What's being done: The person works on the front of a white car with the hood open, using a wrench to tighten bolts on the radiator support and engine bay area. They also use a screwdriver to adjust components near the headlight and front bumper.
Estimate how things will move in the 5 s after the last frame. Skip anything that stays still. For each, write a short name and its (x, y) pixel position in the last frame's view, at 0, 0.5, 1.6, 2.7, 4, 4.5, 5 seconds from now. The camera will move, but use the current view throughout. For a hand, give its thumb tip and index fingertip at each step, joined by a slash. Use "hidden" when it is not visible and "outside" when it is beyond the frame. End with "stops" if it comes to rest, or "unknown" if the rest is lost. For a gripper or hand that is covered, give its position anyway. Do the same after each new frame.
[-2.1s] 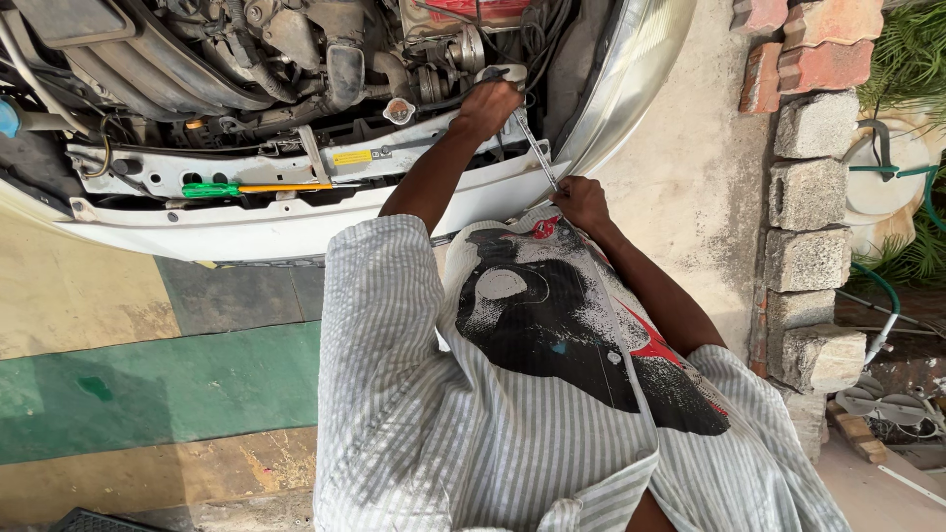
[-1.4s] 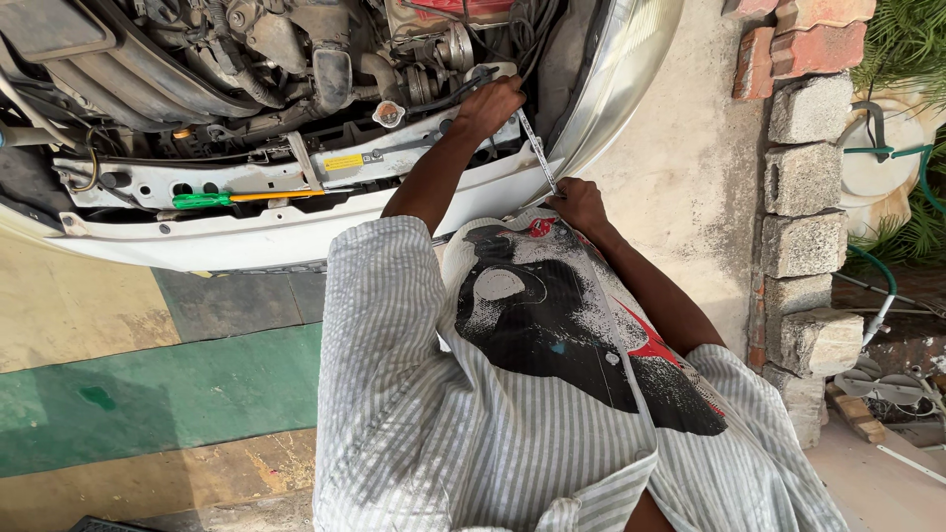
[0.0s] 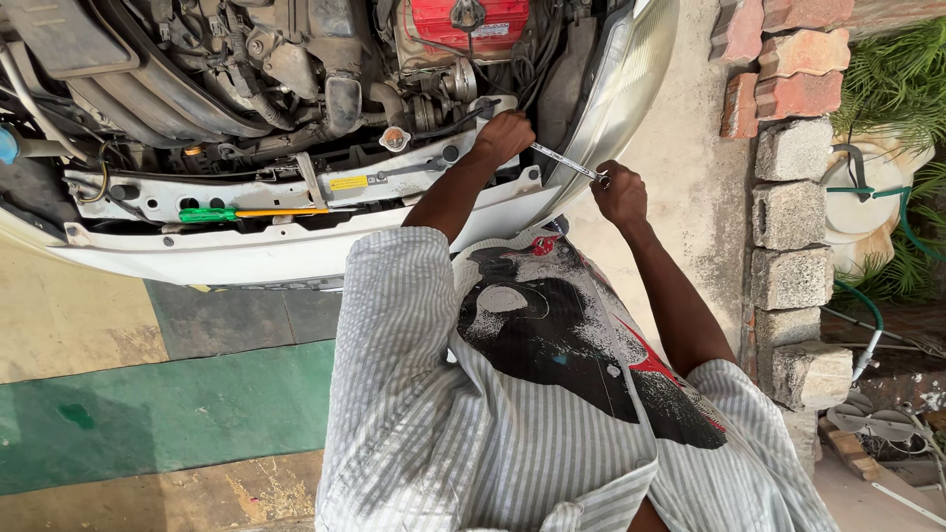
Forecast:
long silver ring spanner: (559, 157) (528, 177) (545, 169) (567, 243) (293, 341) (188, 338) (106, 321)
left hand: (514, 137)/(511, 141) (512, 137)/(511, 139) (509, 138)/(509, 140) (565, 227)/(559, 222) (276, 328)/(288, 324) (171, 329)/(193, 337) (64, 296)/(99, 310)
right hand: (589, 180)/(596, 169) (533, 233)/(540, 214) (571, 206)/(576, 192) (566, 260)/(586, 262) (302, 336)/(308, 362) (194, 352)/(208, 354) (175, 285)/(184, 277)

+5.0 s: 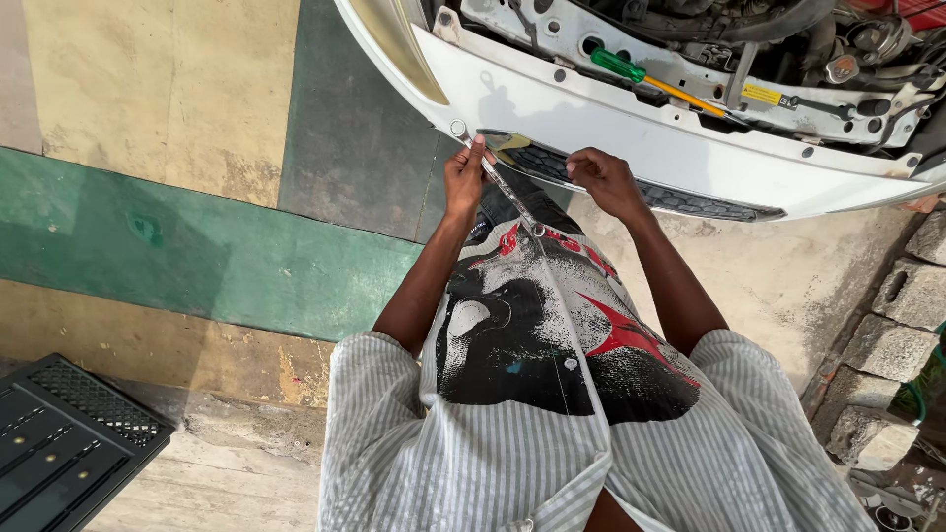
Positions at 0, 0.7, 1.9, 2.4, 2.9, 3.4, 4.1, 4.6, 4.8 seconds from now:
long silver ring spanner: (497, 179) (485, 93) outside hidden hidden hidden hidden hidden hidden
left hand: (480, 138)/(491, 166) (464, 81)/(468, 87) (443, 63)/(448, 53) (426, 83)/(428, 77) (430, 66)/(436, 55) (452, 97)/(461, 86) (475, 122)/(482, 117) (566, 177)/(570, 166) (565, 173)/(568, 166)
right hand: (568, 173)/(566, 168) (515, 114)/(514, 105) outside unknown

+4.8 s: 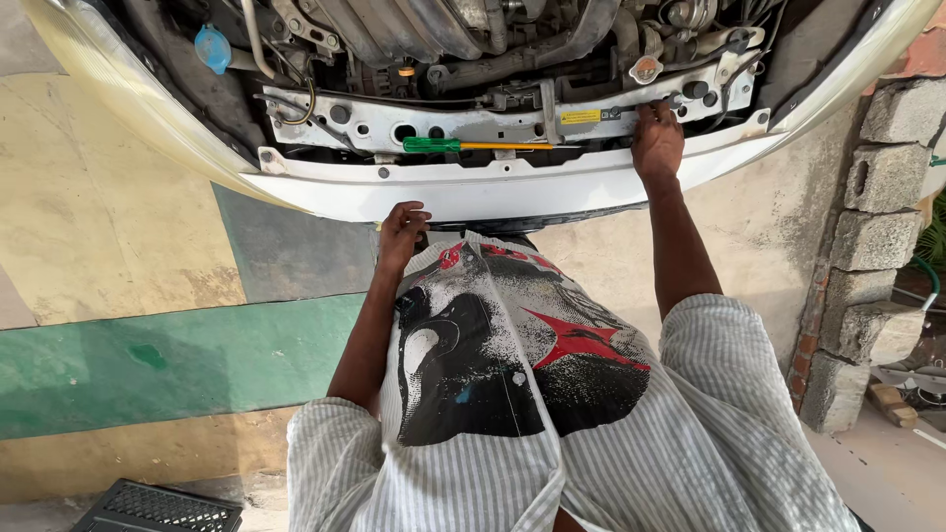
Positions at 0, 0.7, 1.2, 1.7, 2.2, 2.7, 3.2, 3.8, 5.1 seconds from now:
short dark combination wrench: (645, 108) (631, 110) (625, 112) (634, 110) (633, 114) (643, 149) (626, 288) (696, 275) (704, 148)
left hand: (420, 216)/(422, 205) (331, 248)/(232, 255) (330, 324)/(219, 403) (366, 340)/(258, 424) (324, 340)/(162, 457) (349, 328)/(189, 446) (415, 230)/(260, 326) (589, 281)/(586, 238) (691, 128)/(693, 115)
right hand: (640, 123)/(640, 104) (630, 119)/(624, 112) (625, 120)/(619, 106) (632, 119)/(627, 106) (633, 118)/(628, 104) (633, 152)/(633, 141) (622, 276)/(629, 277) (688, 263)/(690, 260) (713, 155)/(709, 141)

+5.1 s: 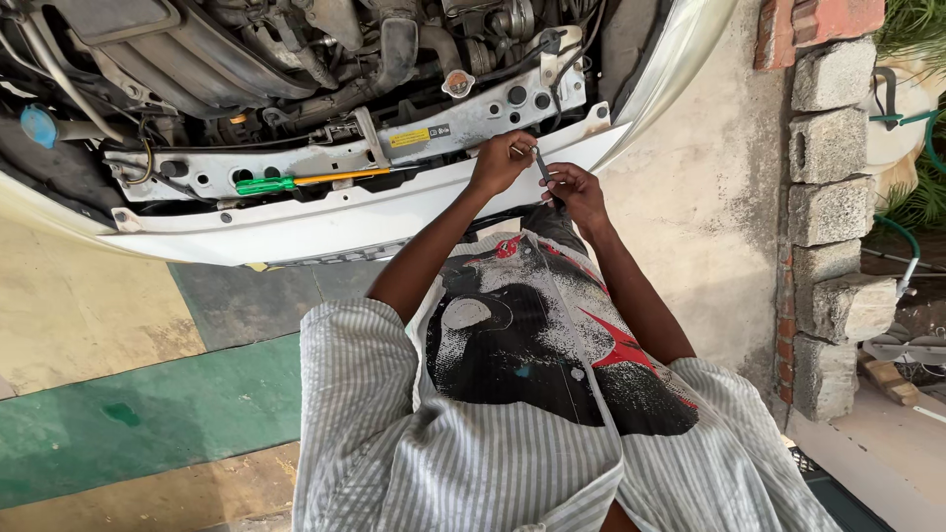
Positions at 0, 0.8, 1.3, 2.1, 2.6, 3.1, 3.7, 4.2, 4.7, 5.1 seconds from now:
short dark combination wrench: (544, 171) (573, 109) (568, 118) (608, 79) (595, 58) (585, 61) (574, 55) (592, 63) (581, 73) (584, 67)
left hand: (530, 154)/(530, 141) (551, 109)/(562, 76) (548, 111)/(567, 77) (555, 110)/(565, 88) (558, 111)/(568, 78) (554, 110)/(568, 76) (554, 108)/(566, 78) (553, 109)/(565, 76) (555, 114)/(565, 87) (561, 123)/(568, 92)
right hand: (549, 179)/(544, 166) (578, 122)/(571, 127) (569, 124)/(568, 144) (630, 78)/(626, 68) (613, 36)/(605, 39) (589, 46)/(592, 27) (577, 36)/(577, 20) (594, 56)/(612, 39) (586, 65)/(600, 42) (589, 59)/(598, 37)

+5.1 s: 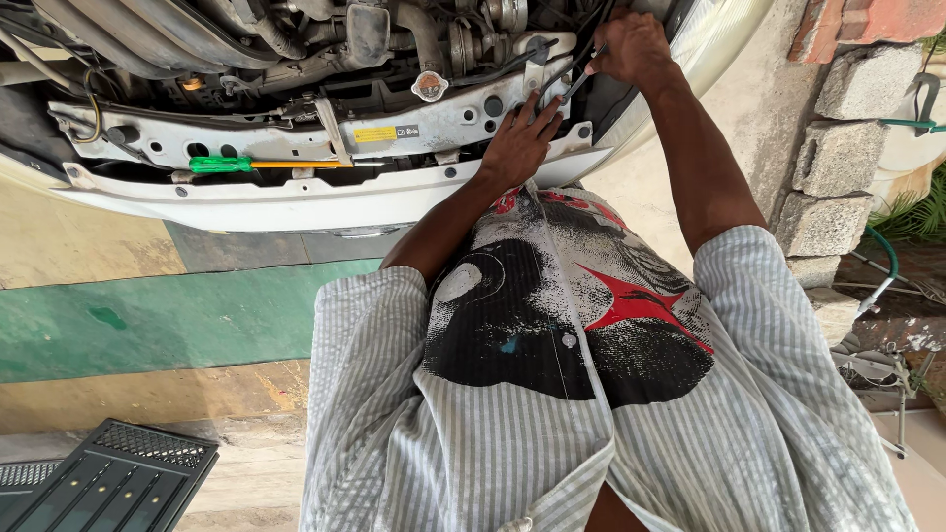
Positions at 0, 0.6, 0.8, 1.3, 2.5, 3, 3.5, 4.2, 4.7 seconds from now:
short dark combination wrench: (581, 80) (581, 82) (581, 82) (580, 80) hidden hidden (538, 154) (550, 200) (582, 215)
left hand: (541, 147)/(554, 114) (550, 155)/(557, 117) (550, 156)/(557, 118) (544, 151)/(549, 121) (575, 77)/(562, 70) (487, 56)/(483, 56) (514, 129)/(516, 133) (552, 226)/(556, 218) (564, 208)/(567, 196)
right hand: (588, 72)/(603, 46) (589, 75)/(604, 46) (586, 75)/(607, 46) (603, 63)/(591, 35) (591, 48)/(590, 24) (504, 58)/(506, 51) (538, 161)/(541, 157) (557, 192)/(547, 188) (585, 208)/(575, 215)

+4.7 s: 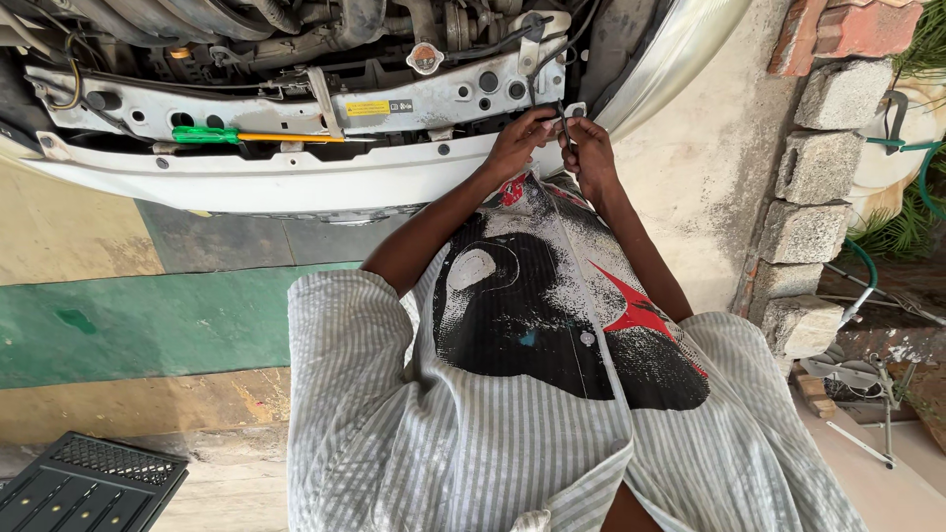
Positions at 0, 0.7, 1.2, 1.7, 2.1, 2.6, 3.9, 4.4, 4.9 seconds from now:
short dark combination wrench: (566, 133) (541, 111) (436, 57) (368, 147) (331, 186) (235, 175) (196, 12) (186, 2) hidden
left hand: (547, 127)/(551, 118) (489, 125)/(491, 117) (311, 162)/(313, 155) (252, 149)/(251, 141) (253, 216)/(256, 212) (139, 192)/(142, 188) (35, 61)/outside (44, 64)/(5, 19) (47, 67)/(9, 21)
right hand: (569, 120)/(559, 129) (542, 102)/(530, 111) (434, 60)/(436, 64) (369, 147)/(366, 150) (327, 177)/(322, 184) (235, 179)/(232, 173) (190, 5)/outside (185, 0)/(181, 0) outside

